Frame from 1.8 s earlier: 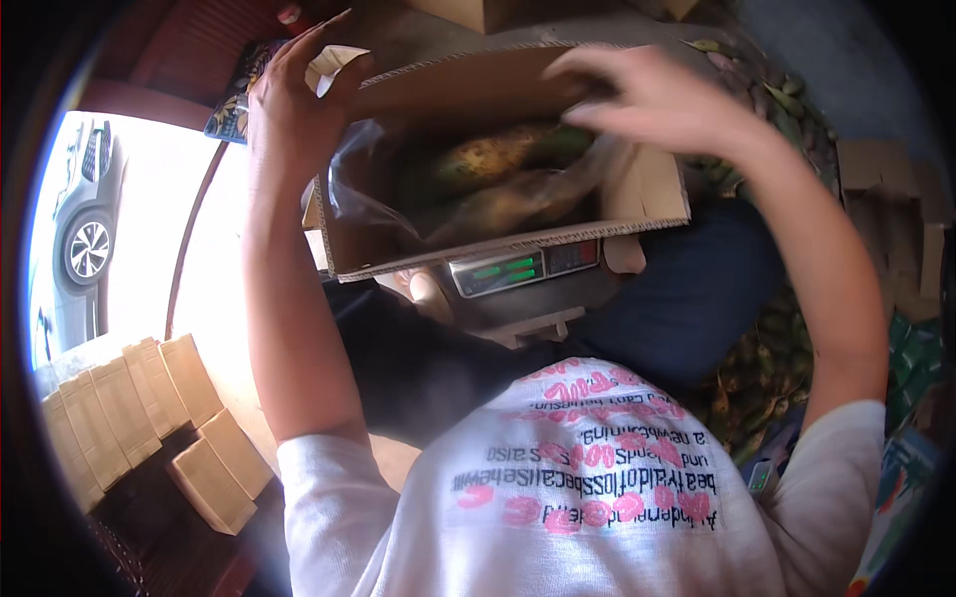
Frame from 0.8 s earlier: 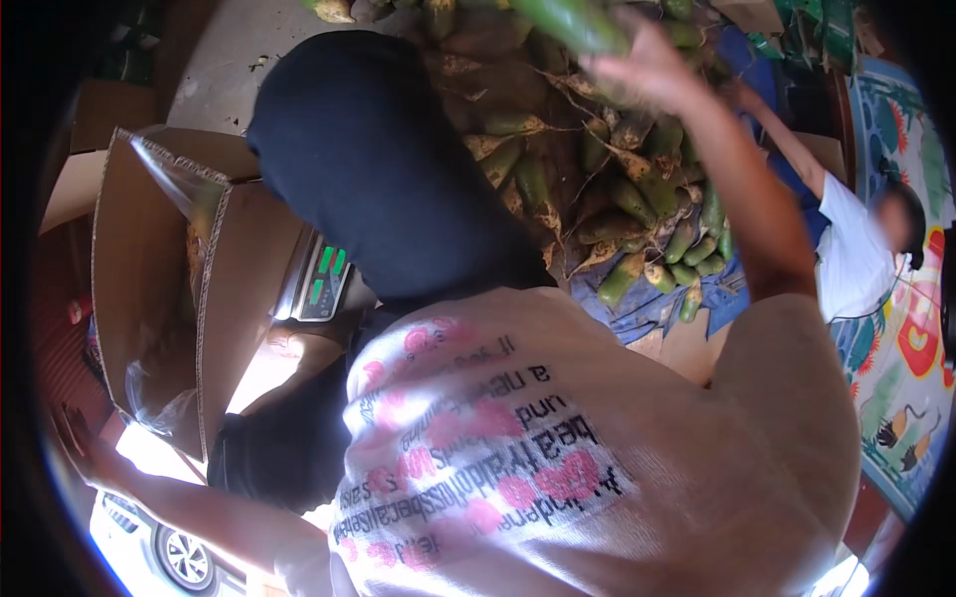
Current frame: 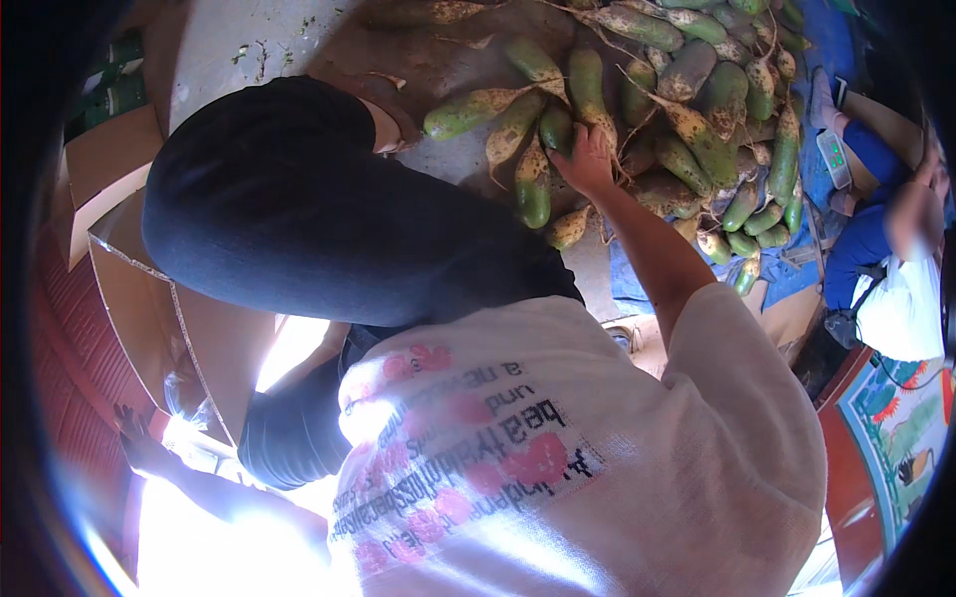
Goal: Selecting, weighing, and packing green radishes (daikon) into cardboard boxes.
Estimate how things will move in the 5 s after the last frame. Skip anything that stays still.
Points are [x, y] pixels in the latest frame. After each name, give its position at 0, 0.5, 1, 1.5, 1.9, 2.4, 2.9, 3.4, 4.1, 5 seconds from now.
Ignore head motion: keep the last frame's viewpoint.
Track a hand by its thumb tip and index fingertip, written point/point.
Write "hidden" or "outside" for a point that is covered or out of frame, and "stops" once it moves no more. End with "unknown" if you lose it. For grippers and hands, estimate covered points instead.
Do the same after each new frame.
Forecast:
large green radish with long root: [589, 93] [580, 100] [602, 88] [493, 47] outside hidden [99, 450] [106, 460] [97, 433] [165, 378]
left hand: [123, 424]/[117, 407] [106, 421]/[97, 407] unknown
right hand: [557, 154]/[580, 125] [556, 156]/[585, 126] [645, 87]/[618, 69] [592, 17]/[499, 22] outside unknown

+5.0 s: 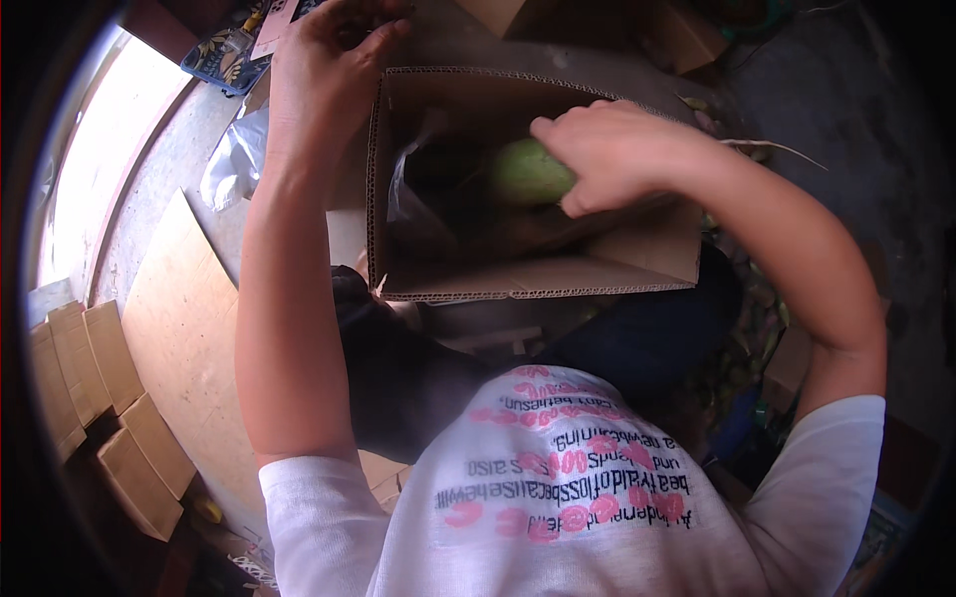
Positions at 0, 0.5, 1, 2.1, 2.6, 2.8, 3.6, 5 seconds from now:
large green radish with long root: [538, 172] [463, 173] [515, 186] stops
short green radish: [641, 339] [641, 339] [641, 339] [641, 339] [641, 339] [641, 339] [639, 311] [711, 308]
left hand: [400, 24]/[391, 10] [402, 10]/[405, 10] [239, 70]/[235, 60] [233, 258]/[236, 241] [211, 248]/[212, 226] [174, 214]/[177, 192] [194, 238]/[183, 211] [188, 214]/[157, 195]
right hand: [580, 195]/[566, 142] [497, 212]/[481, 156] [787, 248]/[792, 239] [574, 398]/[577, 393] [569, 396]/[570, 396] [578, 384]/[582, 381] [624, 322]/[643, 320] [728, 322]/[715, 300]

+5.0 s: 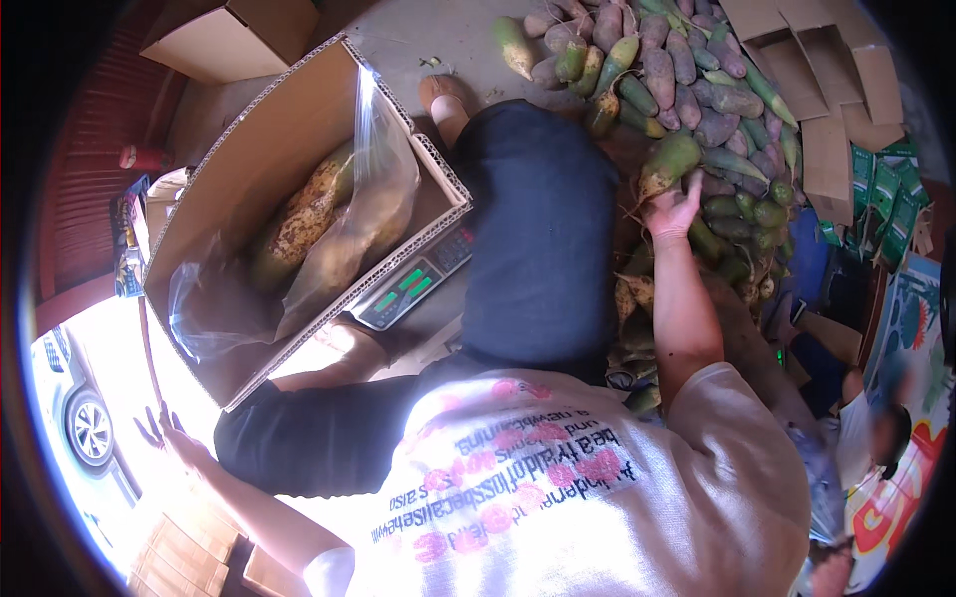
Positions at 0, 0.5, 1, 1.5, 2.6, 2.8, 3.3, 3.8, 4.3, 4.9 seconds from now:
short green radish: [668, 164] hidden hidden hidden [736, 165] [716, 164] [674, 165] [637, 168] [657, 126] [665, 19]
left hand: [160, 412]/[142, 412] [156, 398]/[133, 404] [146, 407]/[121, 405] [146, 398]/[122, 397] [145, 384]/[119, 383] [144, 375]/[118, 373] [139, 382]/[119, 379] [142, 379]/[121, 374] [109, 364]/[88, 349] outside
right hand: [701, 169]/[671, 149] [702, 196]/[674, 175] [641, 156]/[624, 141] [651, 181]/[642, 175] [768, 200]/[737, 139] [751, 197]/[717, 146] [648, 182]/[636, 179] [618, 181]/[616, 175] [640, 151]/[672, 115] [649, 35]/outside

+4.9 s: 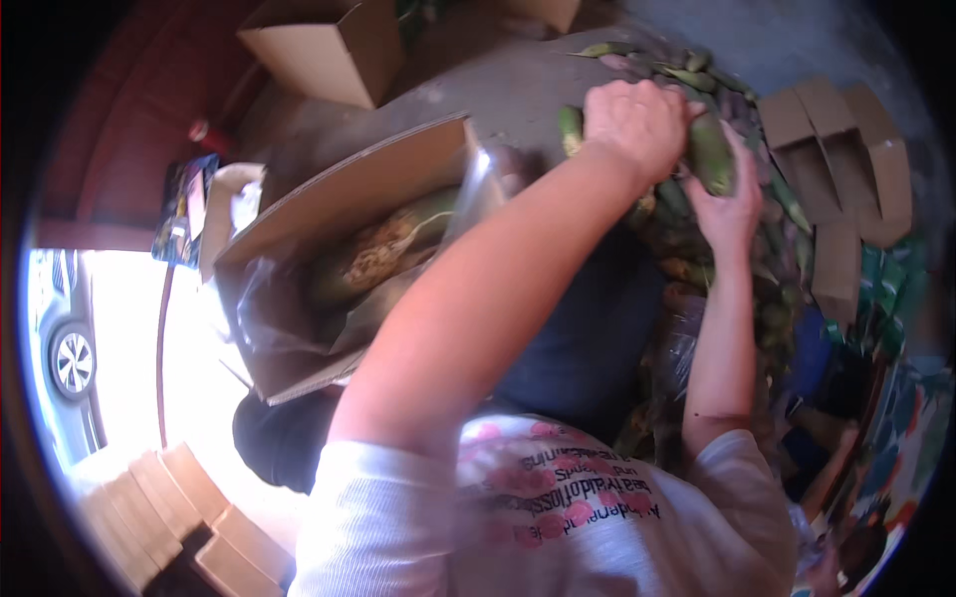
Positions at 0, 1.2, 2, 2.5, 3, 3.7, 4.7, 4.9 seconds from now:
short green radish: [710, 154] [668, 69] [372, 223] [368, 215] [368, 215] [361, 228] [374, 232] [372, 235]
clear plastic liner bag: [351, 298] [351, 298] [351, 298] [351, 298] [351, 298] [326, 325] [335, 318] [335, 316]
left hand: [702, 111]/[666, 111] [166, 101]/[196, 100] [253, 422]/[259, 426] [280, 453]/[279, 451] [264, 453]/[260, 445] [237, 293]/[204, 262] [238, 294]/[220, 254] [235, 293]/[220, 254]
right hand: [696, 167]/[725, 123] [659, 101]/[653, 39] [395, 227]/[348, 212] [339, 219]/[357, 189] unknown

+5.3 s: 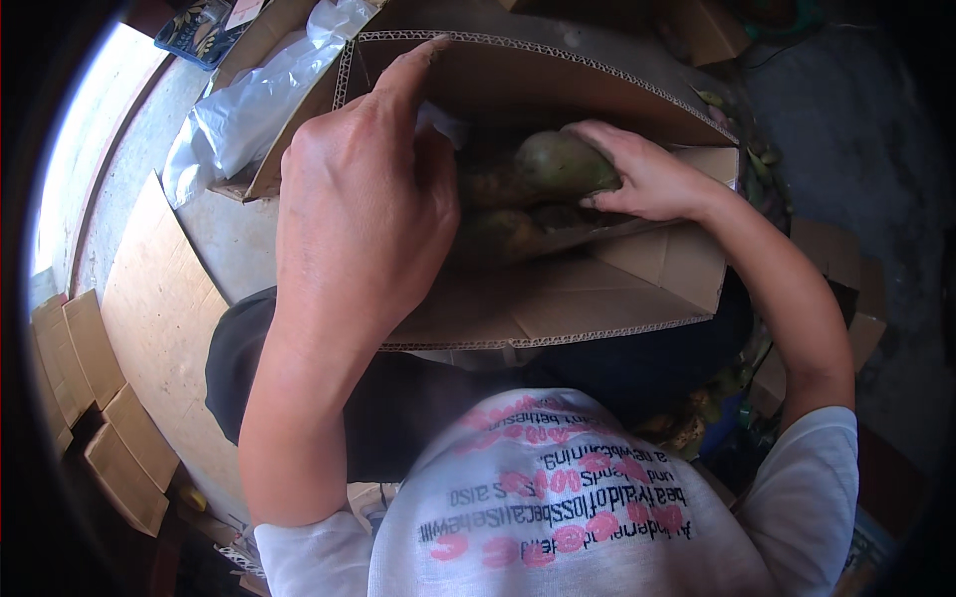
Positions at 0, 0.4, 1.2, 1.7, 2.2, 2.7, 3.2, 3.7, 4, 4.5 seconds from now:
short green radish: [565, 164] [574, 221] [565, 225] hidden hidden hidden hidden hidden hidden hidden
clear plastic liner bag: [515, 239] [522, 241] [538, 240] [532, 240] [505, 231] [581, 256] [617, 273] [639, 242] [653, 253] [647, 246]
left hand: [411, 127]/[436, 50] [410, 131]/[436, 57] [450, 136]/[493, 38] [419, 128]/[430, 56] [395, 106]/[402, 34] [464, 138]/[470, 34] [689, 208]/[690, 165] [712, 180]/[705, 170] [714, 194]/[707, 182] [715, 181]/[711, 183]
right hand: [593, 201]/[563, 136] [621, 213]/[574, 183] [600, 212]/[601, 209] [603, 221]/[603, 216] [579, 228]/[583, 229] [888, 235]/[871, 207] [725, 301]/[722, 297] [826, 286]/[818, 276] [748, 222]/[767, 205] [714, 217]/[744, 204]

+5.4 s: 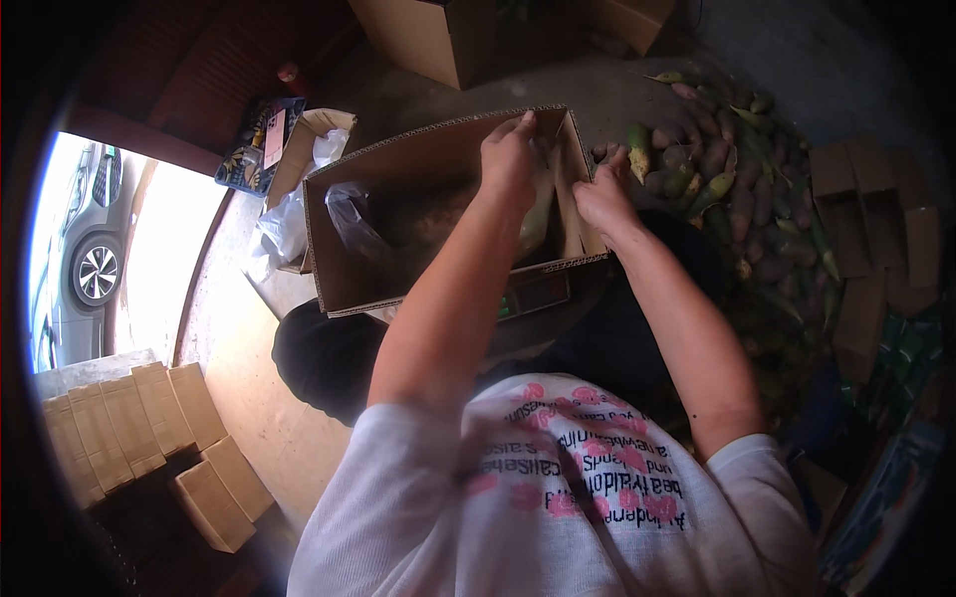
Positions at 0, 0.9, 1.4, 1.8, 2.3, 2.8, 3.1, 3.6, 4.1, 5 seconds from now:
clear plastic liner bag: [530, 209] [451, 241] [456, 227] [452, 234] [470, 231] [463, 229] [467, 228] [488, 228] [467, 235] [470, 236]
left hand: [524, 117]/[538, 118] [387, 193]/[388, 196] [432, 179]/[441, 177] [440, 183]/[452, 175] [443, 185]/[445, 196] [433, 166]/[432, 172] [444, 171]/[439, 176] [425, 220]/[420, 214] [432, 173]/[438, 169] [435, 193]/[422, 189]
right hand: [579, 180]/[604, 152] [515, 155]/[494, 145] [456, 187]/[435, 170] [441, 207]/[405, 176] [462, 167]/[468, 169] [485, 156]/[488, 163] [463, 168]/[462, 170] [496, 166]/[491, 167] [477, 175]/[465, 164] [483, 205]/[483, 202]

